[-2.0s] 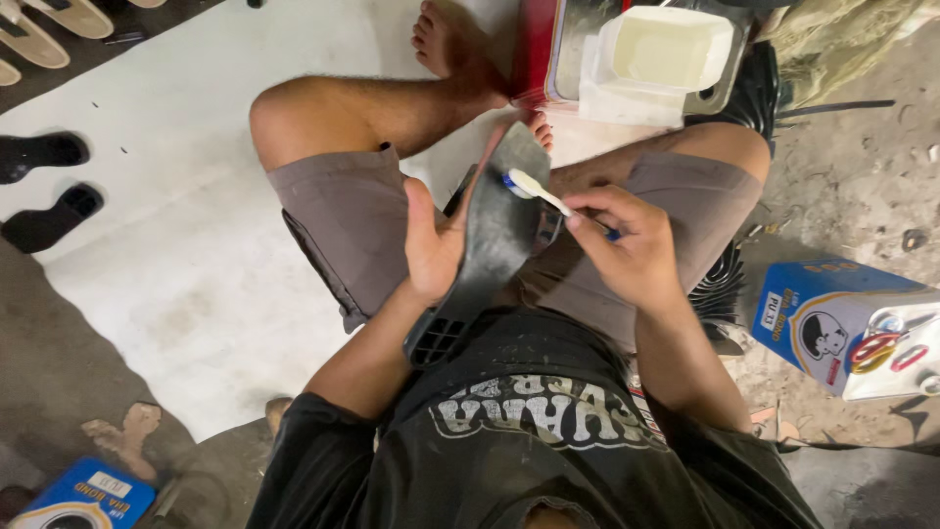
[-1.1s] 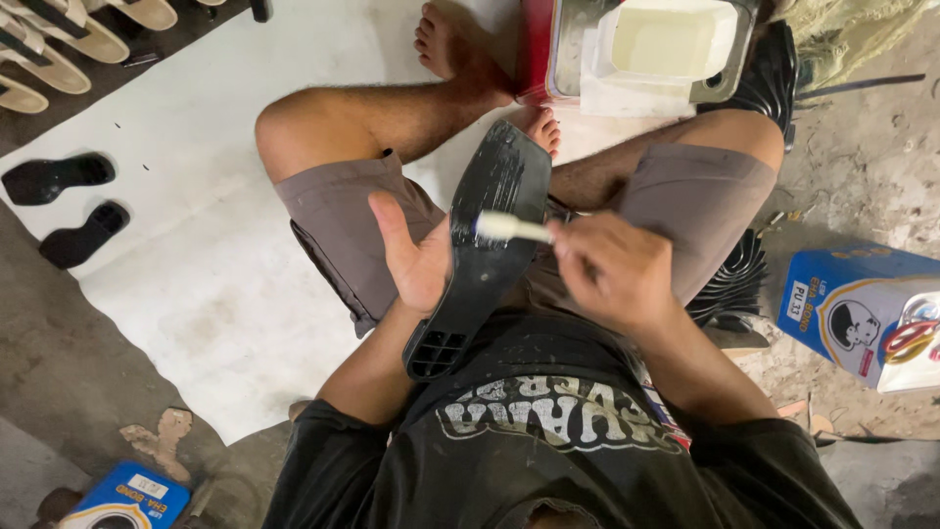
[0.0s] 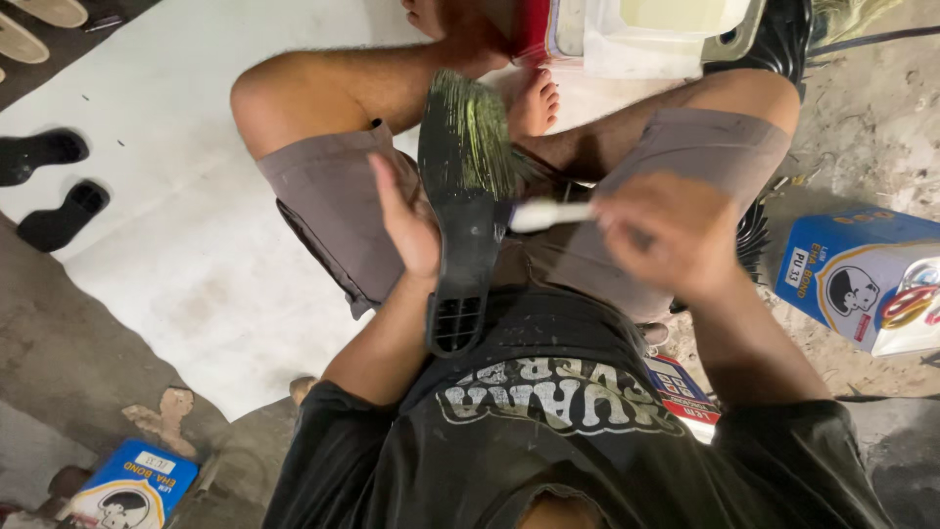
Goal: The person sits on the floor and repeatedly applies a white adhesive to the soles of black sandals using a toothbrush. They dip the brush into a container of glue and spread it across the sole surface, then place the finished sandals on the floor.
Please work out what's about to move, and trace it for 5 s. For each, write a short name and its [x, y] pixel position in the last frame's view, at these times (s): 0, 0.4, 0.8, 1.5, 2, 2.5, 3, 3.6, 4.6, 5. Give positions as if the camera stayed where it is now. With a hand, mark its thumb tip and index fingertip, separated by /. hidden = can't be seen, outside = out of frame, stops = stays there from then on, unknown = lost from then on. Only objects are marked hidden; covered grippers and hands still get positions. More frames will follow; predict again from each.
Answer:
white and blue toothbrush: [577, 213] [601, 186] [625, 159] [550, 177] [539, 276] [544, 254] [588, 184] [647, 46] [583, 202] [569, 222]
black sandal sole: [466, 210] [488, 244] [483, 194] [506, 216] [485, 182] [455, 170] [461, 108] [448, 141] [363, 145] [396, 284]
left hand: [370, 166]/[470, 140] [414, 203]/[503, 202] [369, 174]/[493, 131] [395, 204]/[514, 164] [364, 208]/[478, 124] [327, 190]/[442, 99] [470, 223]/[474, 140] [441, 212]/[467, 167] [462, 253]/[430, 159] [506, 211]/[458, 188]
right hand: [611, 190]/[603, 183] [694, 54]/[682, 41] [635, 158]/[631, 137] [569, 199]/[563, 193] [560, 260]/[559, 255] [550, 253]/[549, 244] [551, 217]/[552, 179] [670, 78]/[663, 69] [593, 210]/[603, 205] [578, 217]/[587, 211]

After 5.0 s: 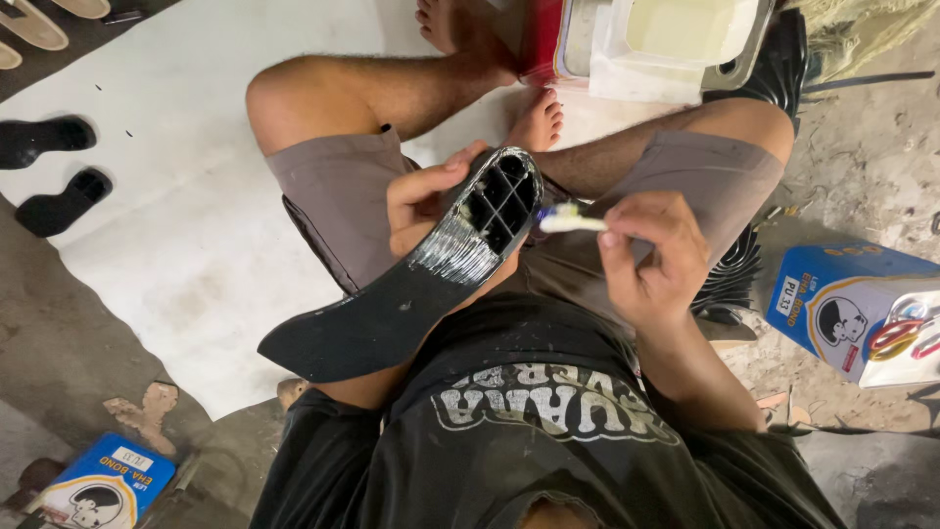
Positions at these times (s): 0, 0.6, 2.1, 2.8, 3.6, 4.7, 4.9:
white and blue toothbrush: [595, 223] [568, 214] [607, 115] outside [732, 2] [587, 176] [611, 145]
black sandal sole: [419, 282] [447, 293] [78, 241] stops
black sandal sole: hidden hidden hidden outside [458, 164] [542, 213] [544, 218]
left hand: [529, 206]/[486, 180] [522, 222]/[500, 211] [250, 211]/[272, 201] [349, 146]/[352, 120] [417, 171]/[494, 129] [425, 163]/[542, 102] [424, 167]/[550, 112]
right hand: [605, 218]/[617, 213] [568, 230]/[569, 221] [607, 130]/[612, 119] outside [737, 48]/[739, 22] [618, 188]/[616, 181] [644, 154]/[641, 139]

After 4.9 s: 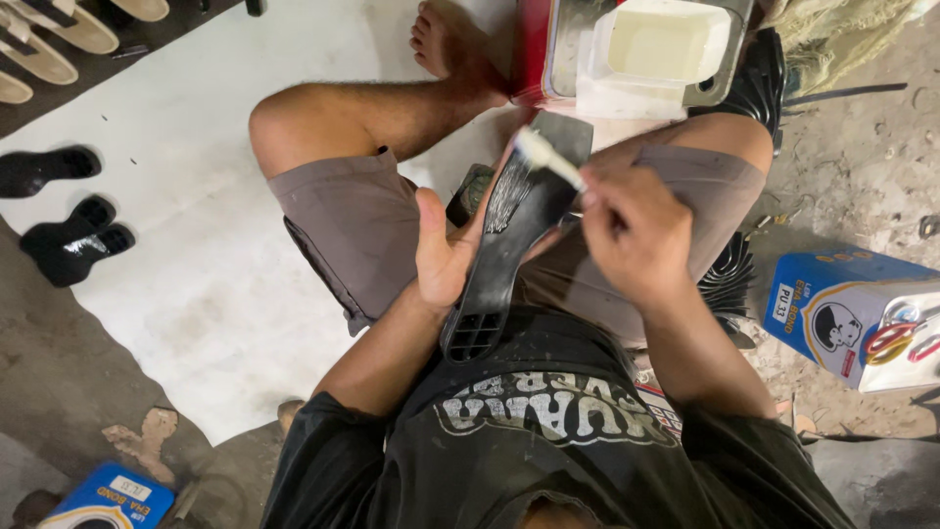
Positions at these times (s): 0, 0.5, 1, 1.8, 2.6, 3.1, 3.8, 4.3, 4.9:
white and blue toothbrush: [570, 173] [661, 70] [587, 177] [595, 208] [675, 116] [665, 128] [589, 171] [560, 260] [621, 160]
black sandal sole: [511, 235] [487, 242] [499, 229] [484, 243] [465, 207] [490, 176] [545, 203] [541, 175] [539, 177]
left hand: [405, 189]/[516, 145] [386, 187]/[501, 164] [383, 181]/[511, 155] [346, 206]/[494, 180] [392, 154]/[472, 148] [367, 169]/[485, 144] [406, 199]/[536, 162] [407, 195]/[521, 138] [364, 186]/[519, 137]
right hand: [599, 181]/[594, 168] [698, 95]/[683, 84] [617, 185]/[615, 168] [611, 206]/[607, 198] [678, 125]/[666, 116] [668, 136]/[663, 128] [591, 197]/[591, 189] [583, 243]/[583, 239] [634, 192]/[637, 187]

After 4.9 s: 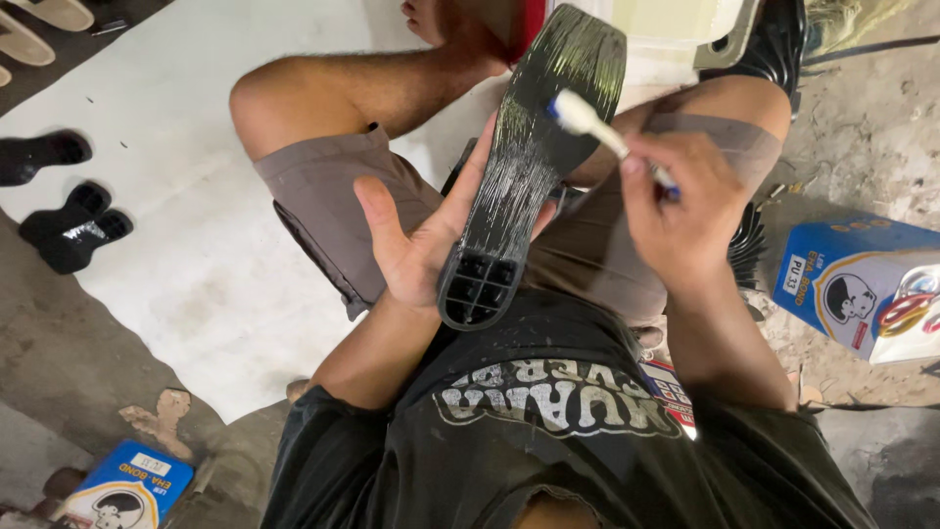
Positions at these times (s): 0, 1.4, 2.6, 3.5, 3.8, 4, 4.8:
white and blue toothbrush: [615, 143] [662, 42] [579, 195] [566, 158] [626, 155] [641, 144] [714, 75]
black sandal sole: [526, 166] [416, 132] [290, 227] [299, 270] [156, 182] [214, 251] [110, 294]
left hand: [338, 187]/[503, 123] [425, 196]/[450, 156] [495, 242]/[466, 160] [502, 212]/[456, 159] [235, 179]/[215, 149] [263, 222]/[262, 197] [320, 146]/[338, 128]
right hand: [630, 176]/[634, 172] [675, 71]/[668, 60] [595, 208]/[604, 205] [578, 185]/[579, 175] [634, 159]/[639, 145] [658, 166]/[662, 153] [681, 76]/[696, 44]

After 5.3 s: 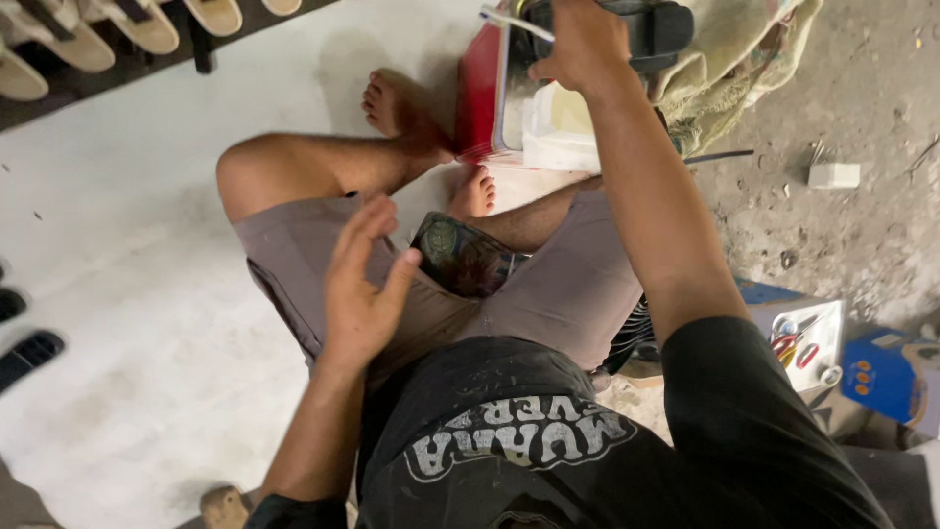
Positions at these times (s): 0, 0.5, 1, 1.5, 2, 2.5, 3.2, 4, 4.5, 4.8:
white and blue toothbrush: [526, 26] [725, 162] [701, 181] [601, 133] [603, 203] [504, 278] [543, 231] [535, 272] [583, 231] [608, 209]
black sandal sole: [643, 29] [591, 116] [567, 282] [437, 303] [439, 289] [479, 291] [462, 301] [448, 277] [448, 260] [454, 249]
left hand: [414, 252]/[391, 205] [412, 203]/[419, 172] [473, 390]/[539, 297] [423, 267]/[479, 267] [357, 251]/[449, 220] [383, 248]/[483, 206] [345, 268]/[476, 248] [317, 254]/[460, 228] [378, 230]/[454, 224] [352, 227]/[459, 211]
right hand: [536, 86]/[549, 12] [617, 197]/[635, 86] [606, 238]/[602, 191] [623, 157]/[615, 141] [604, 213]/[599, 198] [538, 274]/[532, 267] [564, 254]/[560, 243] [564, 275]/[558, 268] [633, 171]/[620, 155] [617, 215]/[607, 202]

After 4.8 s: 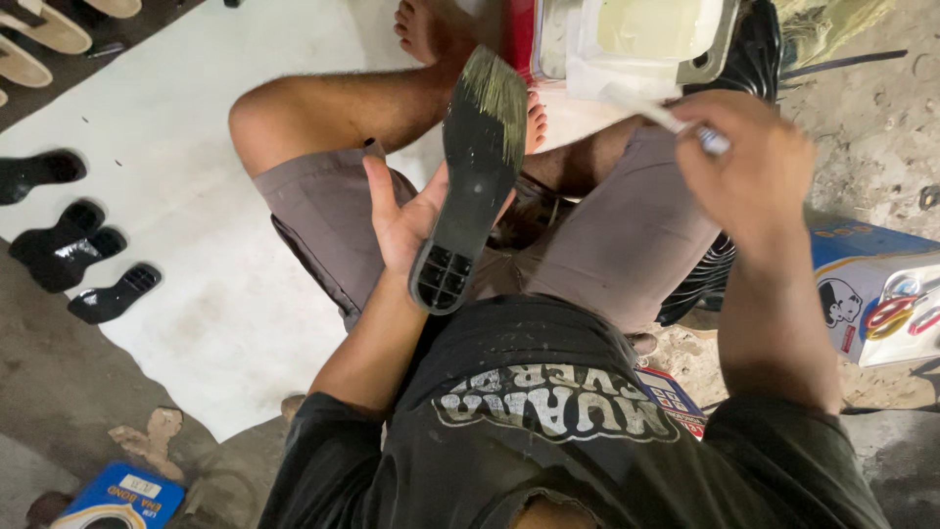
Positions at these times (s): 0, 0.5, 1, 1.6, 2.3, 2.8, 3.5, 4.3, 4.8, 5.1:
white and blue toothbrush: [664, 118] [538, 235] [544, 220] [550, 223] [627, 72] [691, 92] [581, 217] [570, 210] [558, 194] [556, 170]
black sandal sole: [473, 179] [504, 175] [504, 158] [471, 154] [470, 112] [457, 118] [421, 95] [443, 265] [422, 268] [151, 154]
left hand: [359, 160]/[478, 134] [375, 170]/[515, 139] [371, 182]/[499, 116] [326, 189]/[465, 106] [464, 186]/[473, 137] [453, 187]/[471, 151] [456, 213]/[460, 153] [526, 200]/[483, 198] [508, 206]/[475, 175] [360, 201]/[254, 132]
right hand: [676, 124]/[663, 108] [575, 222]/[567, 219] [573, 216]/[569, 207] [581, 228]/[574, 219] [631, 97]/[637, 80] [694, 87]/[691, 78] [599, 208]/[598, 204] [591, 223]/[595, 219] [568, 186]/[573, 175] [583, 194]/[586, 182]

